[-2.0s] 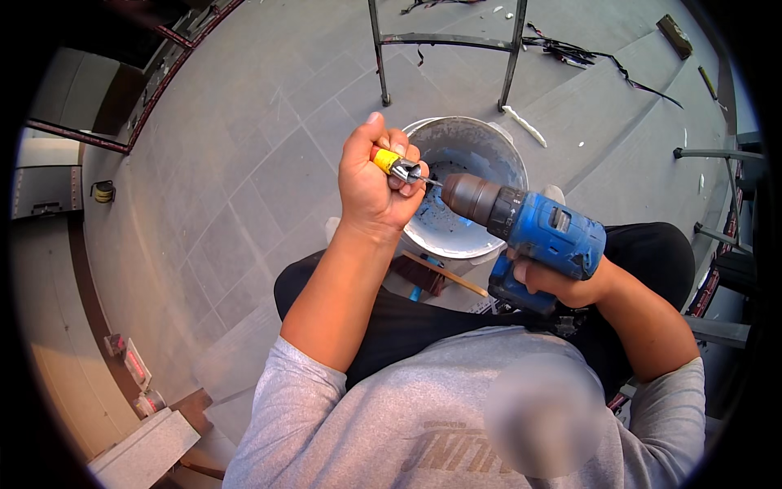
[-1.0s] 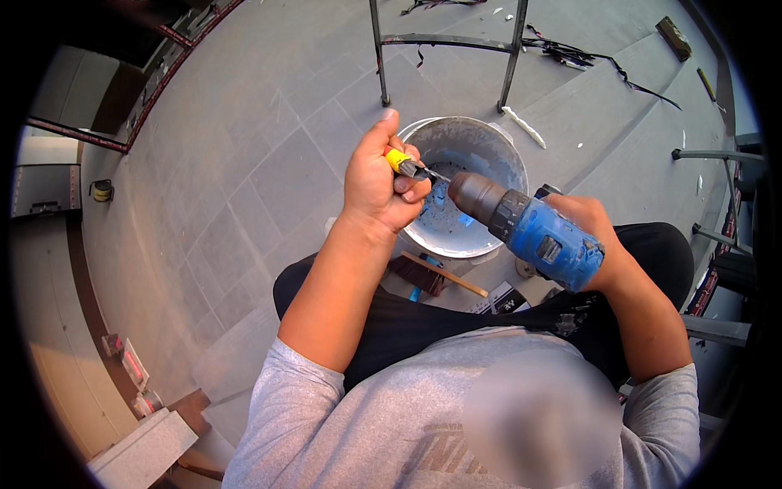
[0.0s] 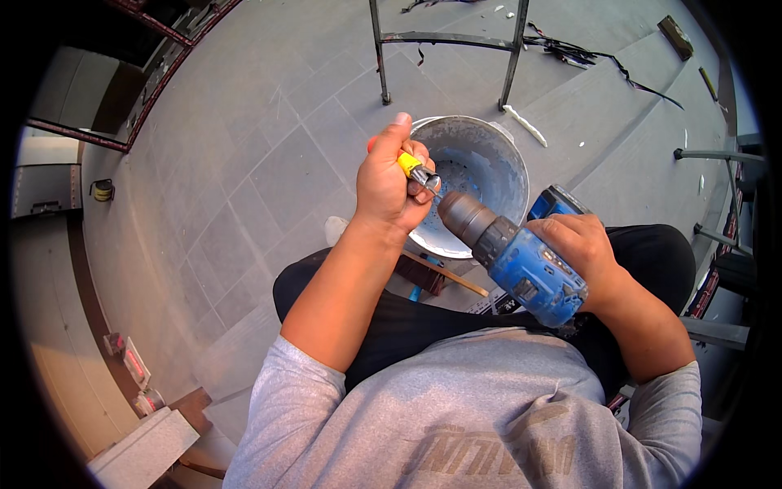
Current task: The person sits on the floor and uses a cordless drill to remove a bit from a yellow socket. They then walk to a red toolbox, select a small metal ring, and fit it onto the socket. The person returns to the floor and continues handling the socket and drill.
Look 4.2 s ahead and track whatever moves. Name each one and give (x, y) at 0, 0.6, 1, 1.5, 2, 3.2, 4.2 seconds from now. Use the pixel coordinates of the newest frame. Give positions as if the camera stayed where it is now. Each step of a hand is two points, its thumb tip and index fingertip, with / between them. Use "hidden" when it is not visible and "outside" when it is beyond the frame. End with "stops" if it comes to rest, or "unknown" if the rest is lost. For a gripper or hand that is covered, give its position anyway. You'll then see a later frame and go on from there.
blue cordless drill: (523, 263) (528, 241) (538, 227) (536, 225) (587, 206) (581, 189) (567, 189)
orange-red socket with yellow tape: (411, 165) (406, 163) (401, 166) (383, 158) (353, 136) (454, 191) (432, 158)
long twist drill bit: (436, 194) (441, 177) (438, 177) (425, 180) (457, 140) (484, 103) (472, 113)
left hand: (397, 115)/(404, 156) (392, 113)/(400, 149) (388, 115)/(394, 154) (355, 107)/(375, 141) (323, 96)/(348, 129) (460, 193)/(460, 176) (409, 136)/(435, 129)
right hand: (526, 276)/(528, 233) (526, 264)/(532, 218) (531, 268)/(528, 230) (523, 275)/(513, 260) (569, 256)/(551, 222) (558, 224)/(553, 198) (543, 227)/(542, 203)

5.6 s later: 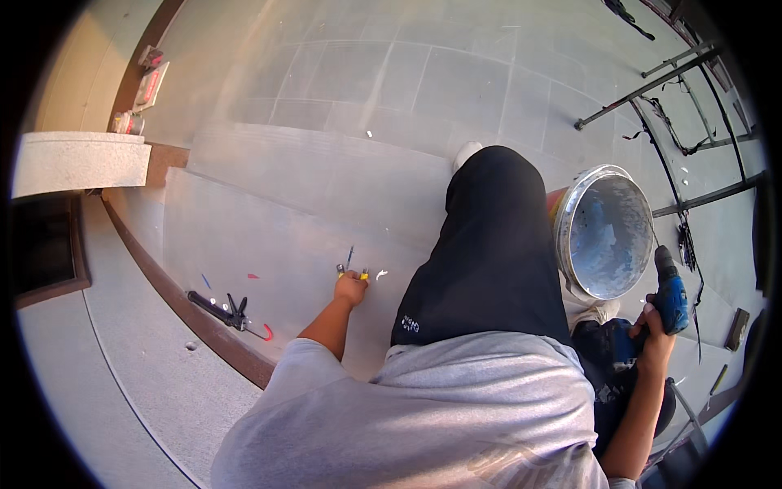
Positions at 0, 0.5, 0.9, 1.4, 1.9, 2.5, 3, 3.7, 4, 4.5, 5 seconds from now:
blue cordless drill: (666, 303) (655, 291) (652, 293) (651, 294) (671, 316) (677, 341) (676, 336) (664, 340) (659, 337) stops
dark red socket with yellow tape: (341, 273) (337, 280) (340, 278) (345, 238) (590, 141) (649, 180) (652, 192) (646, 200) (641, 199) (637, 195) (631, 207)
long twist drill bit: (654, 233) (650, 231) (647, 228) (642, 225) (670, 208) (675, 223) (663, 228) (656, 236) (651, 233) (647, 230) (644, 238)
left hand: (365, 279)/(358, 281) (355, 291)/(348, 289) (345, 287)/(338, 286) (349, 241)/(345, 244) (596, 144)/(594, 122) (654, 201)/(649, 188) (659, 208)/(649, 189) (649, 205)/(643, 194) (644, 205)/(639, 193) (641, 204)/(635, 191) (630, 218)/(628, 203)
right hand: (648, 307)/(649, 297) (633, 300)/(635, 290) (632, 299)/(634, 291) (630, 305)/(634, 293) (648, 322)/(656, 303) (654, 345)/(663, 338) (654, 345)/(664, 337) (645, 352)/(660, 333) (645, 351)/(653, 338) stops

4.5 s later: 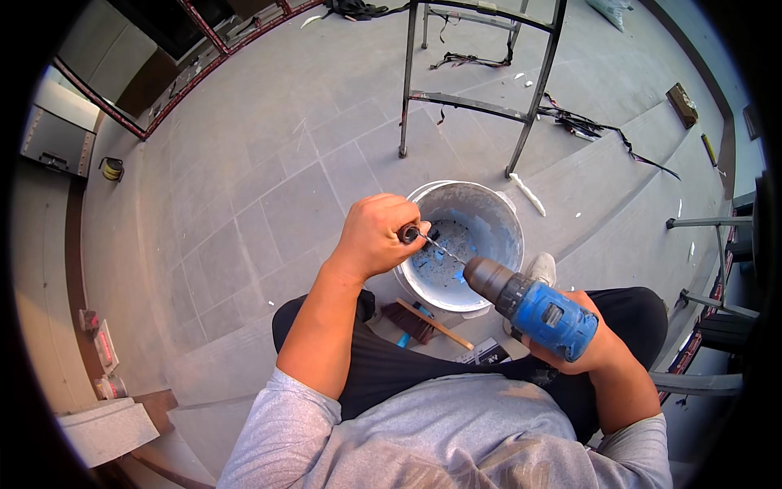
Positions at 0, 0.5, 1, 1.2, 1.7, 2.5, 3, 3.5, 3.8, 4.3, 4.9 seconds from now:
blue cordless drill: (541, 312) (540, 310) (533, 310) (533, 309) (527, 308) (536, 305) (549, 303) (585, 289) (593, 276) (594, 274) (584, 267)
dark red socket with yellow tape: (408, 232) (411, 247) (416, 242) (413, 240) (421, 246) (418, 240) (416, 237) (393, 204) (403, 197) (402, 200) (390, 200)
long twist drill bit: (442, 248) (444, 260) (444, 257) (443, 256) (445, 256) (447, 252) (451, 250) (477, 219) (492, 202) (487, 202) (495, 190)
left hand: (426, 226)/(405, 229) (427, 248)/(409, 244) (435, 244)/(412, 240) (435, 242)/(411, 237) (446, 246)/(420, 242) (443, 240)/(418, 239) (440, 236)/(416, 235) (420, 216)/(401, 214) (412, 211)/(409, 205) (413, 211)/(411, 205) (386, 173)/(407, 180)
right hand: (528, 352)/(528, 323) (531, 348)/(530, 326) (525, 348)/(526, 328) (524, 349)/(524, 328) (520, 350)/(519, 322) (524, 345)/(523, 317) (535, 339)/(535, 324) (558, 327)/(555, 298) (575, 318)/(563, 285) (578, 320)/(561, 282) (563, 303)/(558, 272)

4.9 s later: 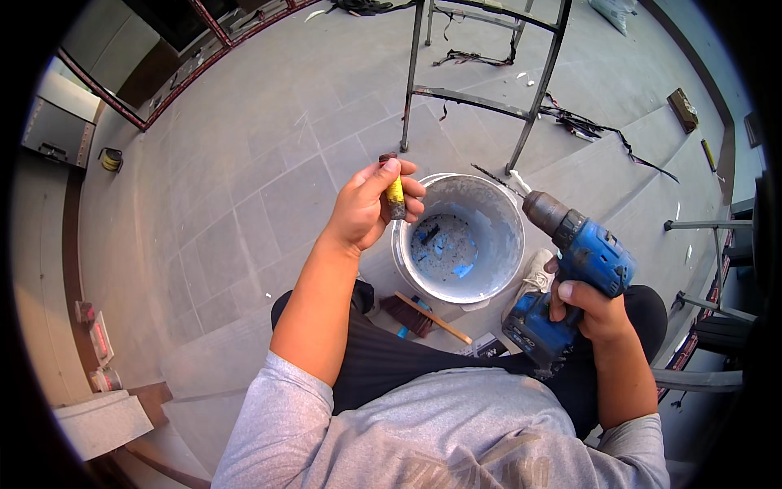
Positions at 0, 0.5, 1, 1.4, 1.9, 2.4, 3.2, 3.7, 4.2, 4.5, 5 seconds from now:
blue cordless drill: (584, 257) (580, 245) (562, 243) (559, 246) (544, 260) (535, 274) (538, 309) (457, 407) (462, 397) (475, 366) (497, 352)
orange-red socket with yellow tape: hidden (326, 413) hidden hidden hidden (336, 396) (335, 404) stops
dark red socket with yellow tape: (393, 188) (219, 319) (347, 403) (323, 405) (314, 395) (332, 396) hidden hidden hidden (329, 410) (329, 410)
long twist drill bit: (497, 180) (513, 181) (497, 202) (496, 206) (479, 212) (468, 214) (442, 220) (369, 288) (366, 279) (306, 350) (287, 380)
left hand: (390, 161)/(410, 169) (246, 298)/(242, 315) (363, 400)/(355, 404) (336, 396)/(334, 402) (329, 392)/(323, 394) (349, 391)/(341, 395) (254, 356)/(255, 347) (405, 370)/(427, 340) (373, 342)/(411, 367) (329, 343)/(368, 363) (305, 378)/(304, 384)
right hand: (564, 291)/(558, 261) (561, 259)/(555, 247) (541, 256)/(540, 250) (538, 259)/(537, 254) (522, 276)/(522, 266) (512, 293)/(512, 271) (505, 325)/(504, 321) (454, 367)/(447, 358) (464, 347)/(450, 345) (454, 368)/(460, 353) (472, 366)/(470, 354)

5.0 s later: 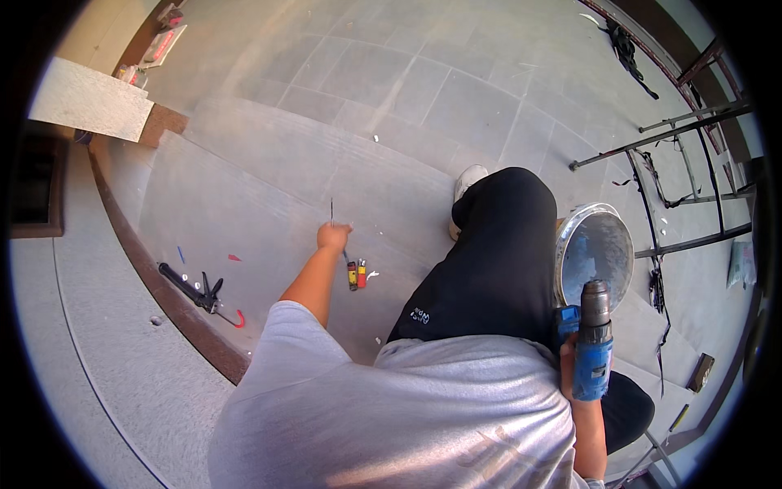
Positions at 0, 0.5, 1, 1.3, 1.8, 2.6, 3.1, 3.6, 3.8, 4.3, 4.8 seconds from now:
blue cordless drill: (591, 355) (573, 351) (569, 351) (568, 351) (579, 352) (584, 345) (598, 339) (685, 437) (646, 401) (597, 379) (602, 383)
long twist drill bit: (331, 213) (333, 226) (550, 175) (621, 213) (631, 239) (629, 231) (665, 233) (594, 193) (594, 200) (563, 192) (576, 203)
blue screwdriver bit: (346, 254) (340, 232) (587, 194) (656, 250) (672, 286) (659, 266) (695, 270) (674, 397) (668, 413) (622, 401) (616, 394)
left hand: (348, 226)/(341, 230) (348, 235)/(348, 238) (565, 210)/(556, 221) (617, 243)/(605, 265) (631, 263)/(629, 282) (631, 267)/(630, 291) (663, 267)/(654, 287) (574, 210)/(574, 223) (581, 221)/(584, 231) (555, 223)/(560, 220) (576, 230)/(580, 232)
right hand: (561, 350)/(573, 341) (551, 347)/(569, 337) (549, 351)/(573, 321) (550, 361)/(579, 325) (565, 360)/(601, 325) (566, 345)/(596, 321) (591, 345)/(627, 322) (685, 411)/(683, 415) (647, 382)/(645, 390) (604, 379)/(599, 379) (601, 377)/(591, 391)

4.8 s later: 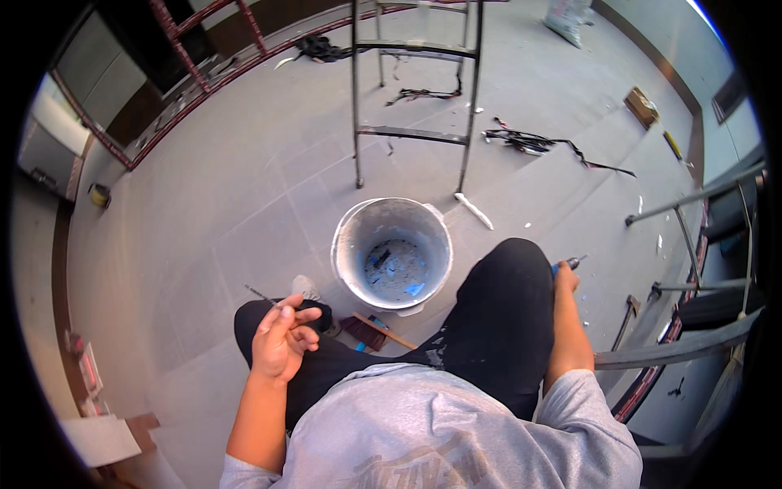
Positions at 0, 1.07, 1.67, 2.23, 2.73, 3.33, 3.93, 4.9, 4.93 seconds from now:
blue cordless drill: (563, 267) hidden hidden hidden (539, 285) (539, 285) (539, 285) hidden hidden
orange-red socket with yellow tape: hidden hidden (325, 399) (274, 342) (208, 238) (273, 110) outside (644, 53) (654, 47)
dark red socket with yellow tape: hidden hidden (320, 403) (267, 347) (199, 242) (287, 125) outside (690, 144) (689, 146)
long twist drill bit: (264, 297) (291, 296) (339, 271) (382, 247) (441, 85) (332, 87) hidden (699, 147) (698, 149)
left hand: (285, 307)/(298, 297) (255, 383)/(261, 379) (329, 404)/(321, 409) (317, 395)/(314, 396) (202, 237)/(211, 241) (268, 111)/(285, 109) outside/(484, 9) (651, 61)/(649, 62) (659, 52)/(657, 53)
right hand: (559, 263)/(571, 276) (313, 327)/(330, 343) (381, 289)/(390, 311) (398, 274)/(404, 302) (447, 115)/(445, 142) (321, 107)/(298, 135) outside (696, 148)/(688, 142) (695, 149)/(687, 144)

